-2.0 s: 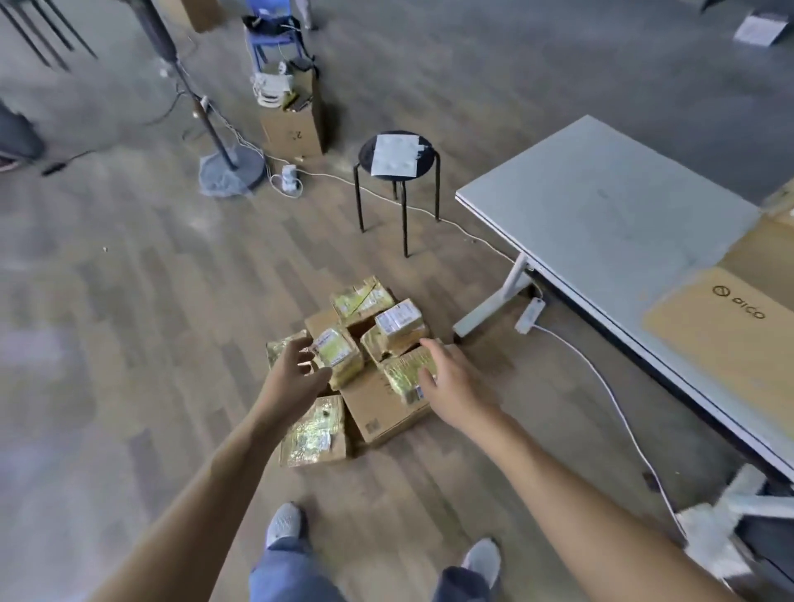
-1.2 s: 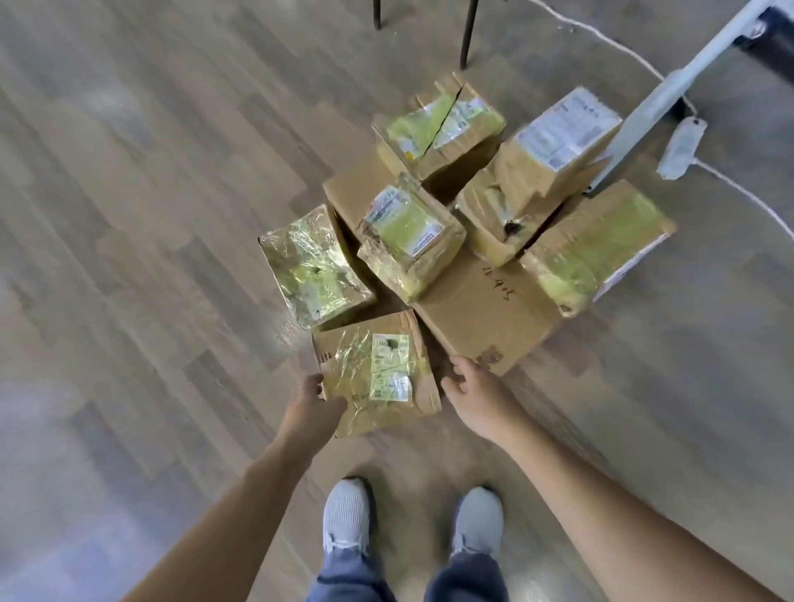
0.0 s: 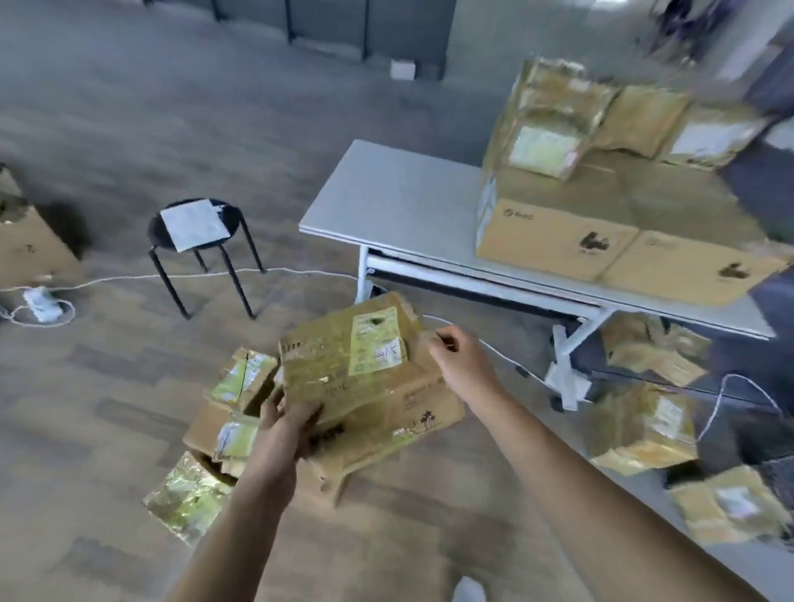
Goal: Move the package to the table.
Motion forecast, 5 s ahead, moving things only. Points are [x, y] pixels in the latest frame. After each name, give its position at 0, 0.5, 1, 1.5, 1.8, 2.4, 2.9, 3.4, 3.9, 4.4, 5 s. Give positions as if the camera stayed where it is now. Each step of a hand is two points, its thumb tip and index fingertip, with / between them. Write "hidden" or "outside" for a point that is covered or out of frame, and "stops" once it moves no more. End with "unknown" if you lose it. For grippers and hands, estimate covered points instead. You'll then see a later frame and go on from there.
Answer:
cardboard box with green label: [368, 382] [678, 237] [760, 195] [741, 171] [732, 168] [720, 170] [719, 169] [731, 161] stops
left hand: [315, 403]/[299, 381] [630, 271]/[614, 240] [717, 202]/[710, 175] [707, 156]/[703, 145] [699, 151]/[684, 146] [702, 150]/[680, 146] [705, 144]/[680, 144] [710, 139]/[688, 126] [746, 141]/[729, 127] [569, 194]/[556, 171] [294, 371]/[274, 357]
right hand: [427, 338]/[426, 348] [773, 233]/[775, 210] outside outside/[793, 165] outside/[788, 168] [787, 153]/[747, 174] [781, 153]/[744, 174] [780, 148]/[780, 141] [776, 131]/[772, 121] [595, 180]/[579, 166] [358, 310]/[343, 306]

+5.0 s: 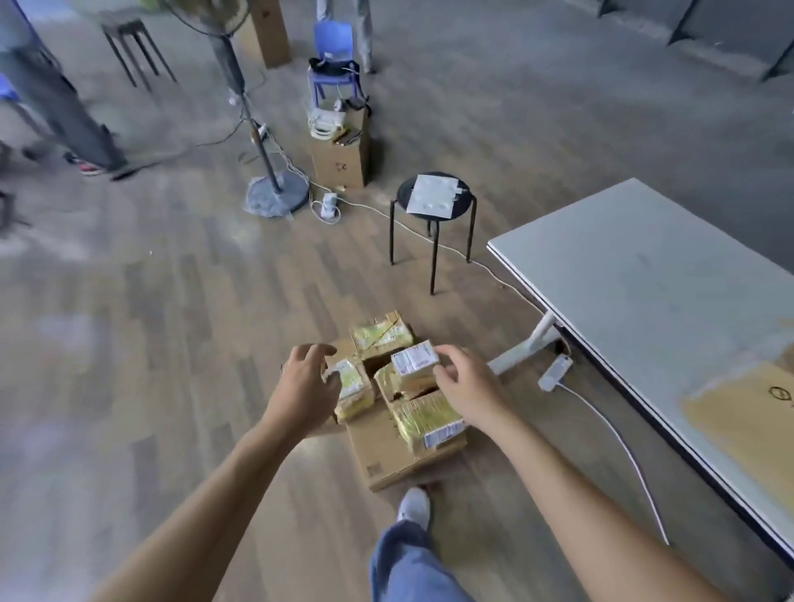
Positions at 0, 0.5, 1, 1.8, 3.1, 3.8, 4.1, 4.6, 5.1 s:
box wrapped in yellow tape: [305, 392] [305, 392] [305, 392] [294, 388] [594, 484] outside outside outside outside
left hand: [333, 374]/[333, 350] [285, 330]/[286, 321] [257, 352]/[263, 349] [272, 405]/[279, 403] [492, 411]/[513, 425] outside outside outside outside
right hand: [435, 364]/[431, 348] [359, 328]/[359, 322] [292, 348]/[300, 344] [307, 405]/[307, 400] outside unknown

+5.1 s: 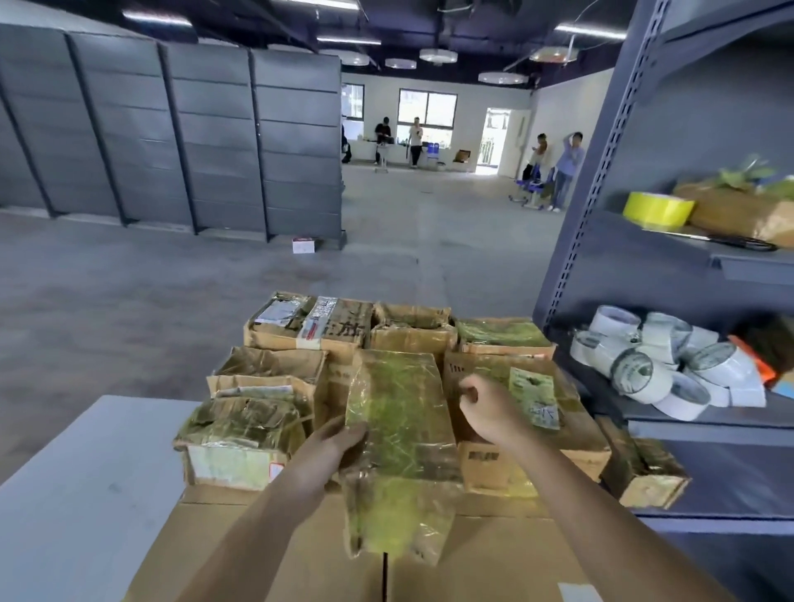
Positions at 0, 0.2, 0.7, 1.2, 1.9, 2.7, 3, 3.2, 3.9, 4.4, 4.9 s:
box wrapped in yellow tape: [399, 449] [416, 443] [426, 434] [419, 411] [419, 402] [426, 396] stops
left hand: [366, 429]/[369, 434] [363, 412]/[374, 405] [439, 469]/[426, 397] [427, 433]/[413, 379] [425, 421]/[411, 380] [339, 466]/[346, 439] [255, 543]/[268, 515] outside outside outside outside
right hand: [461, 393]/[456, 384] [469, 401]/[472, 415] [458, 374]/[461, 389] [462, 375]/[463, 392] [458, 372]/[465, 391] [380, 391]/[384, 378] [303, 464]/[299, 448] [202, 578]/[197, 565] outside outside outside

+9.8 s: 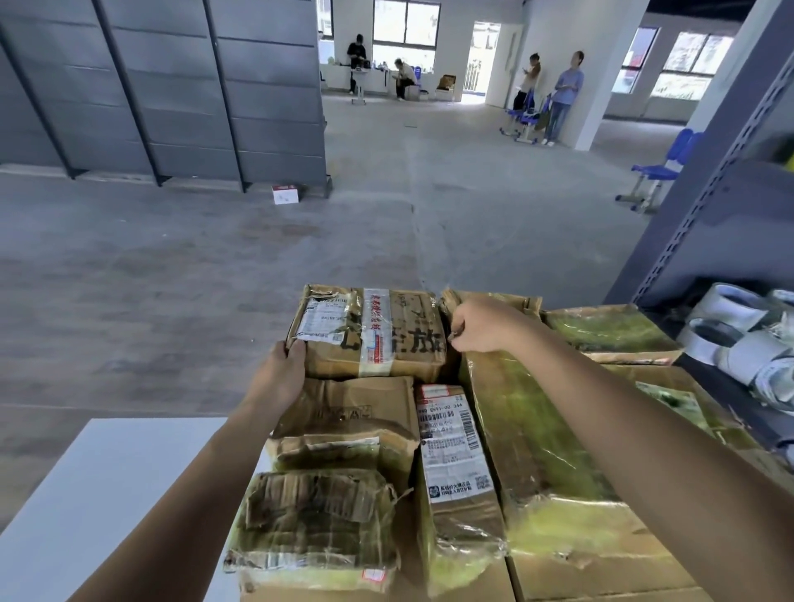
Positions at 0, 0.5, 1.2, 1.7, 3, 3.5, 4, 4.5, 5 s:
left hand: [295, 340]/[291, 345] [293, 339]/[290, 346] [282, 400]/[271, 419] [282, 503]/[278, 475] outside unknown
right hand: [458, 339]/[462, 337] [477, 323]/[469, 334] [396, 404]/[405, 398] [368, 488]/[383, 487] outside unknown

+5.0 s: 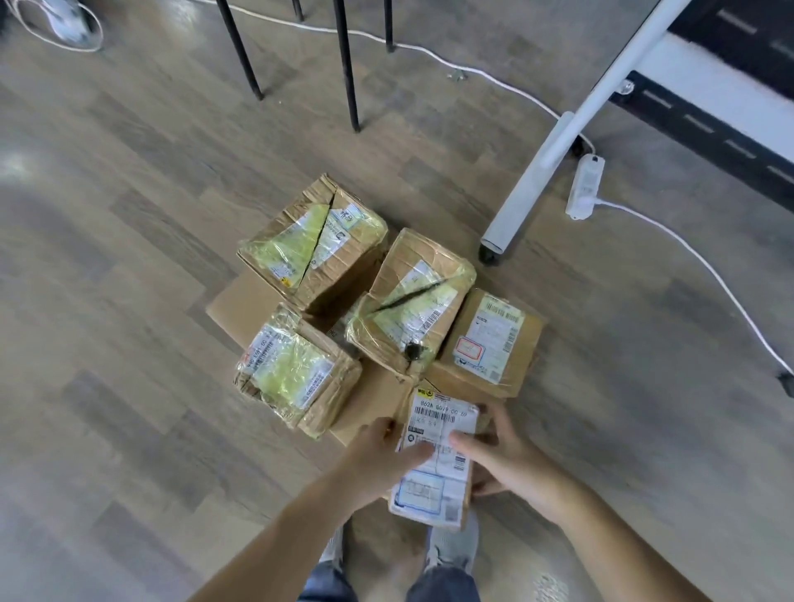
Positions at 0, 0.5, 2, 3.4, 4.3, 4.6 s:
small box with white shipping label: [437, 457] [411, 452] hidden hidden hidden hidden
left hand: [431, 442]/[406, 426] [381, 360]/[378, 326] unknown
right hand: [446, 435]/[461, 409] [440, 391]/[450, 372] unknown

